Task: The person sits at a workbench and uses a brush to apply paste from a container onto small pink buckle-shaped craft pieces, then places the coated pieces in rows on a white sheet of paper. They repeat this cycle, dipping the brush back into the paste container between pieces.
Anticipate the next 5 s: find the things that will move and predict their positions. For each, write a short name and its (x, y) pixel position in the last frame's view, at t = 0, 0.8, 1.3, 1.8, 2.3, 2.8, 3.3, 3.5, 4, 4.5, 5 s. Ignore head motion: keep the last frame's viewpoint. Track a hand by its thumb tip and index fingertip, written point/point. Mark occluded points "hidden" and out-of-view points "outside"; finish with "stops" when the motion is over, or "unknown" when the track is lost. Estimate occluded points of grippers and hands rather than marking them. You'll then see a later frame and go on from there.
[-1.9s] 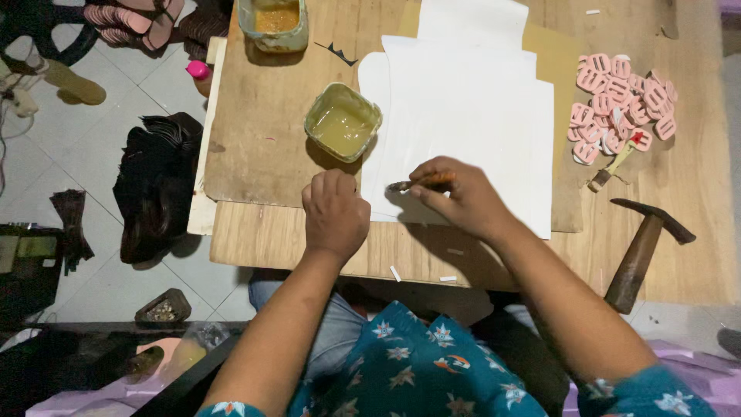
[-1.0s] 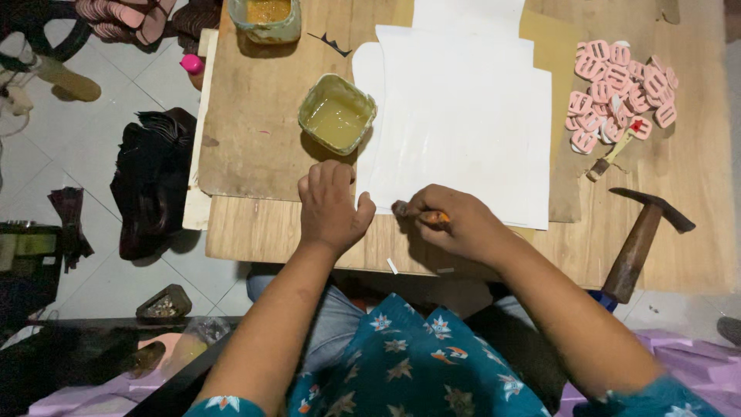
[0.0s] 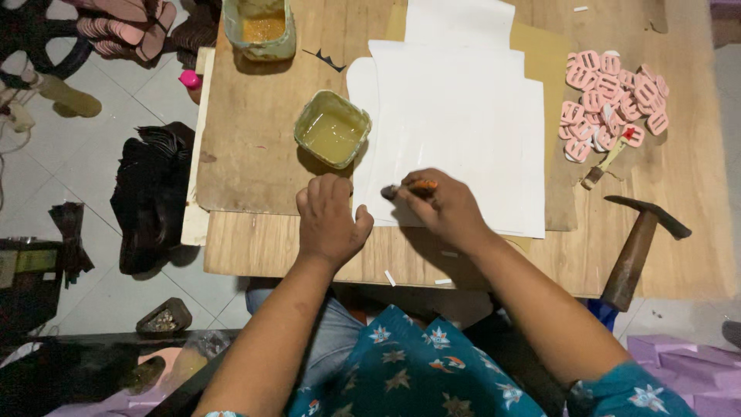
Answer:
orange-handled brush: (410, 189) (363, 101) (561, 75) (546, 74) (559, 56) (511, 89) (535, 73) (532, 87) (497, 75) (539, 52) (552, 60)
right hand: (406, 198)/(410, 184) (356, 114)/(359, 99) (554, 65)/(557, 65) (540, 77)/(543, 72) (549, 46)/(556, 49) (503, 97)/(508, 91) (524, 80)/(530, 74) (529, 85)/(531, 84) (488, 78)/(493, 72) (525, 56)/(526, 53) (545, 51)/(554, 47)

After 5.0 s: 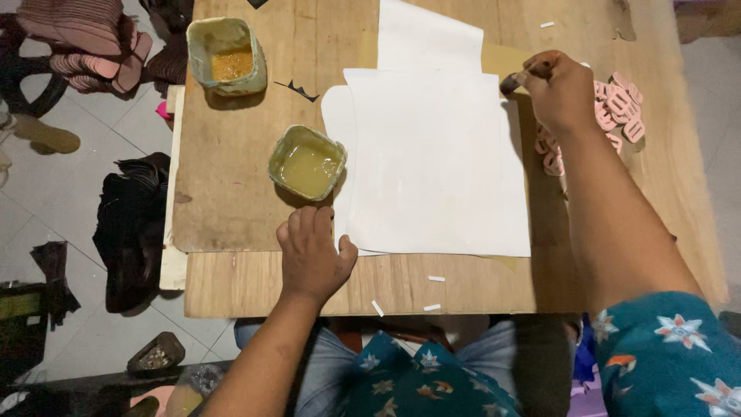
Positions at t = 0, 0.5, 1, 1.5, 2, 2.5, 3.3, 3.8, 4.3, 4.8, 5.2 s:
orange-handled brush: (526, 75) (494, 133) (370, 147) (403, 168) (488, 72) (464, 97) (454, 97) (444, 97) (424, 122) (342, 124) (491, 77)
right hand: (518, 67)/(527, 62) (488, 131)/(490, 133) (371, 168)/(368, 147) (397, 171)/(402, 157) (483, 59)/(487, 63) (458, 100)/(464, 99) (447, 100)/(450, 97) (437, 105)/(440, 94) (418, 131)/(424, 116) (346, 143)/(345, 124) (482, 65)/(484, 68)

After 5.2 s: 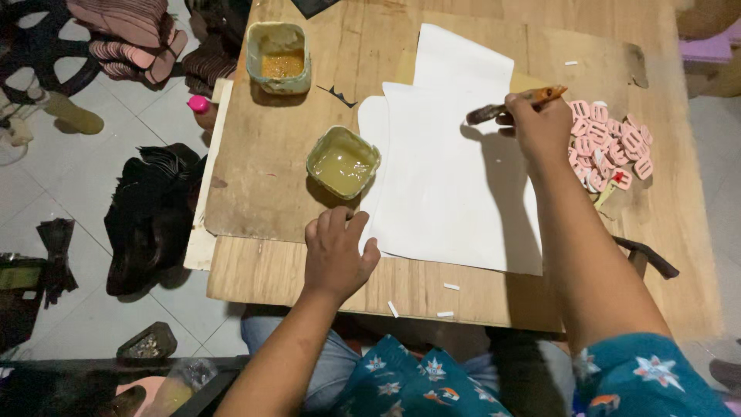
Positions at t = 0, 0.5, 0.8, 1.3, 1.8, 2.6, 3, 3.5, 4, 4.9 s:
orange-handled brush: (516, 104) (487, 91) (446, 84) (406, 84) (425, 131) (393, 119) (460, 105) (427, 111) (448, 95) (364, 157)
right hand: (509, 93)/(510, 96) (478, 78)/(493, 80) (438, 77)/(450, 79) (401, 89)/(404, 84) (425, 136)/(423, 137) (388, 129)/(392, 121) (449, 105)/(454, 103) (419, 117)/(421, 117) (437, 98)/(439, 93) (358, 168)/(354, 154)

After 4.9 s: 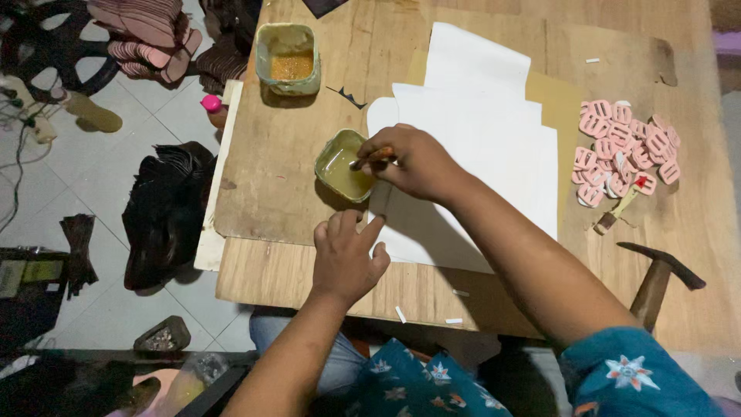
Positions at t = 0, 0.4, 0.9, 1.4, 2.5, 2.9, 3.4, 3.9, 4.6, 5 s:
orange-handled brush: (373, 159) (453, 165) (484, 92) (477, 98) (445, 139) (472, 185) (626, 235) (585, 166) (561, 186) (559, 198)
left hand: (381, 249)/(379, 220) (381, 248)/(380, 219) (381, 249)/(379, 221) (380, 249)/(380, 221) (381, 249)/(380, 220) (378, 246)/(378, 218) (370, 246)/(371, 218) (374, 261)/(361, 224) (377, 265)/(363, 232) (379, 264)/(366, 231)
right hand: (367, 170)/(363, 156) (447, 168)/(448, 167) (471, 99)/(477, 97) (462, 104)/(466, 101) (441, 140)/(440, 132) (462, 190)/(466, 186) (612, 228)/(606, 221) (561, 194)/(587, 148) (579, 189)/(581, 179) (539, 211)/(552, 189)

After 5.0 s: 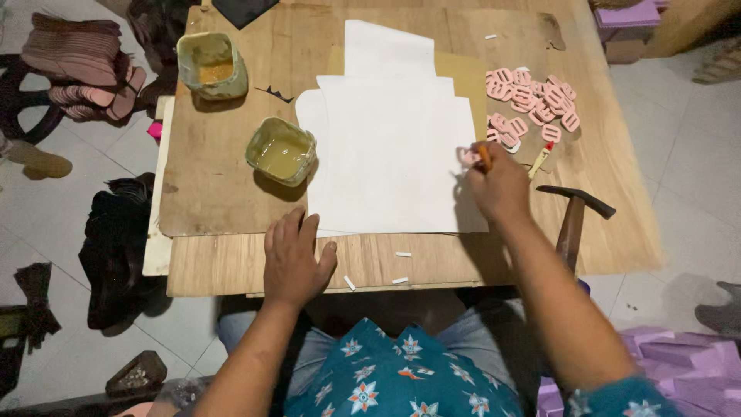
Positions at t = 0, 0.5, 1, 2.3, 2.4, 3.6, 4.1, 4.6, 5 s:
orange-handled brush: (483, 159) (410, 238) (417, 244) (324, 200) (311, 206) (374, 223) (366, 262) (383, 240) (404, 258)
green square container of yellowish paste: (280, 152) (280, 152) (280, 151) (280, 217) stops
pink buckle piece with white back: hidden hidden hidden (284, 267) (281, 270) (311, 249) (315, 246) (324, 252) (335, 247)
small bunch of pink buckle pieces: (467, 159) (377, 242) stops
left hand: (332, 246)/(314, 217) (328, 246)/(315, 223) (310, 181)/(230, 152) (281, 278)/(288, 266) (280, 283)/(279, 268) (307, 262)/(308, 255) (308, 264)/(313, 250) (316, 261)/(321, 256) (326, 257)/(331, 255)
right hand: (468, 174)/(477, 152) (399, 246)/(400, 228) (407, 243)/(409, 229) (314, 204)/(314, 198) (303, 219)/(302, 205) (367, 230)/(371, 214) (361, 277)/(362, 262) (377, 251)/(379, 236) (398, 262)/(397, 252)

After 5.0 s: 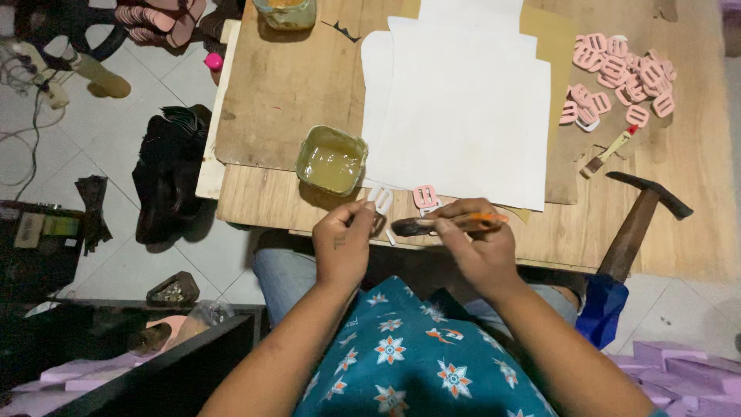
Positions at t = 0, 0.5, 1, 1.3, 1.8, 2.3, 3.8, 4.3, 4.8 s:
orange-handled brush: (449, 222) (454, 205) (442, 241) (475, 217) (446, 222) (452, 232) (467, 253) (455, 223) (437, 252)
pink buckle piece with white back: hidden (434, 223) (417, 233) (394, 216) (394, 220) (393, 223) (400, 228) (400, 224) (395, 220)
left hand: (369, 209)/(373, 209) (361, 211)/(358, 203) (405, 229)/(418, 228) (384, 224)/(385, 206) (390, 226)/(393, 210) (384, 223)/(388, 211) (389, 227)/(395, 216) (391, 233)/(391, 213) (383, 229)/(384, 212)
right hand: (443, 225)/(443, 216) (442, 220)/(456, 202) (439, 252)/(433, 237) (465, 206)/(451, 196) (440, 229)/(434, 215) (442, 243)/(437, 231) (438, 239)/(438, 227) (442, 225)/(440, 215) (430, 261)/(424, 248)

